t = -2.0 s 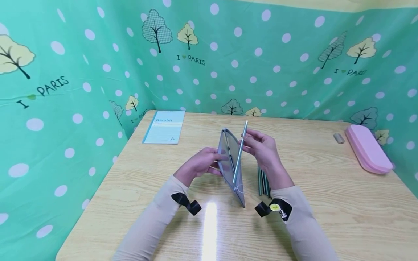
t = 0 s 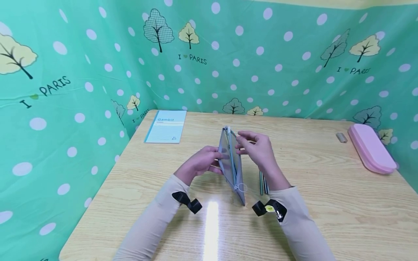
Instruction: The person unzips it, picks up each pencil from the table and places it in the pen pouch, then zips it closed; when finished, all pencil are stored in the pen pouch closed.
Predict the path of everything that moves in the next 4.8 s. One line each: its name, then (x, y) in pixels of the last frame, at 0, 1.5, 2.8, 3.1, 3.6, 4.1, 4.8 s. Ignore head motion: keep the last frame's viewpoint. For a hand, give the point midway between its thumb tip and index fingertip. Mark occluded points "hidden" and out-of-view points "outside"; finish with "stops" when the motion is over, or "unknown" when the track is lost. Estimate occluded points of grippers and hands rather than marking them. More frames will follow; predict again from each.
right hand: (236, 135) (266, 132) (276, 150) (275, 153) (274, 158) (273, 162) (275, 151)

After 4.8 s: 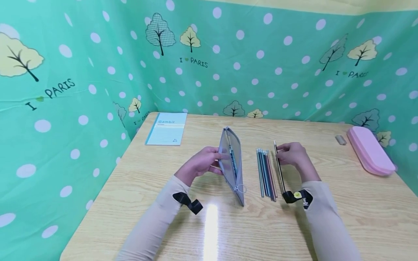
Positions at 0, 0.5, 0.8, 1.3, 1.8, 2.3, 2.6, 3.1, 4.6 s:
black pencil: (280, 168) (273, 164) (271, 162) (274, 158) (273, 156) (265, 156) (256, 158) (247, 158) (237, 152)
right hand: (276, 153) (271, 148) (269, 146) (272, 141) (272, 139) (264, 140) (255, 141) (247, 139) (238, 133)

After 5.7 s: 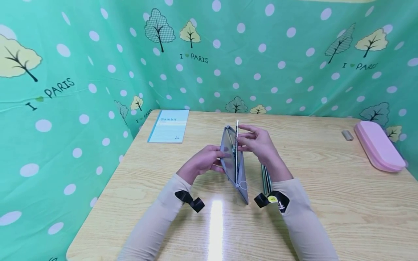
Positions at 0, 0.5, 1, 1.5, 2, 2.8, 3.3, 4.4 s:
pale yellow pencil: hidden hidden hidden (275, 172) (275, 172) (275, 172) (278, 173) (271, 157)
right hand: (237, 132) (247, 127) (257, 133) (274, 147) (277, 154) (272, 161) (273, 164) (269, 144)

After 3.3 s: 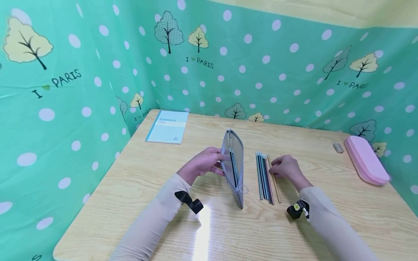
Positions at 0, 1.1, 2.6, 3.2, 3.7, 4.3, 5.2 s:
pale yellow pencil: (274, 178) (270, 163) (260, 161) (252, 163) (250, 162) (251, 156) (241, 155)
right hand: (270, 170) (269, 150) (260, 146) (252, 146) (251, 145) (253, 139) (243, 138)

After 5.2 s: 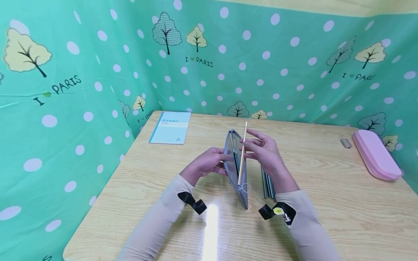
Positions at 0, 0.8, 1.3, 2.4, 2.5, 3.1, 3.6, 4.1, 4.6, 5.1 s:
right hand: (244, 136) (242, 138) (241, 138) (245, 137) (247, 137) (261, 132) (263, 137) (273, 146) (273, 158) (271, 165)

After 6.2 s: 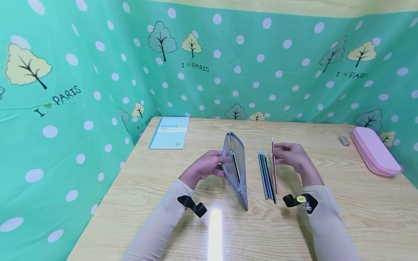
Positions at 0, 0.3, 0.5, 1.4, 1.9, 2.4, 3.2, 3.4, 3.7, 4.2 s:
pink pencil: (275, 166) (274, 165) (272, 164) (261, 162) (253, 163) (250, 161) (243, 155) (243, 153) (240, 154) (237, 156)
right hand: (273, 150) (272, 149) (270, 147) (260, 143) (254, 143) (251, 142) (244, 135) (245, 134) (241, 135) (237, 138)

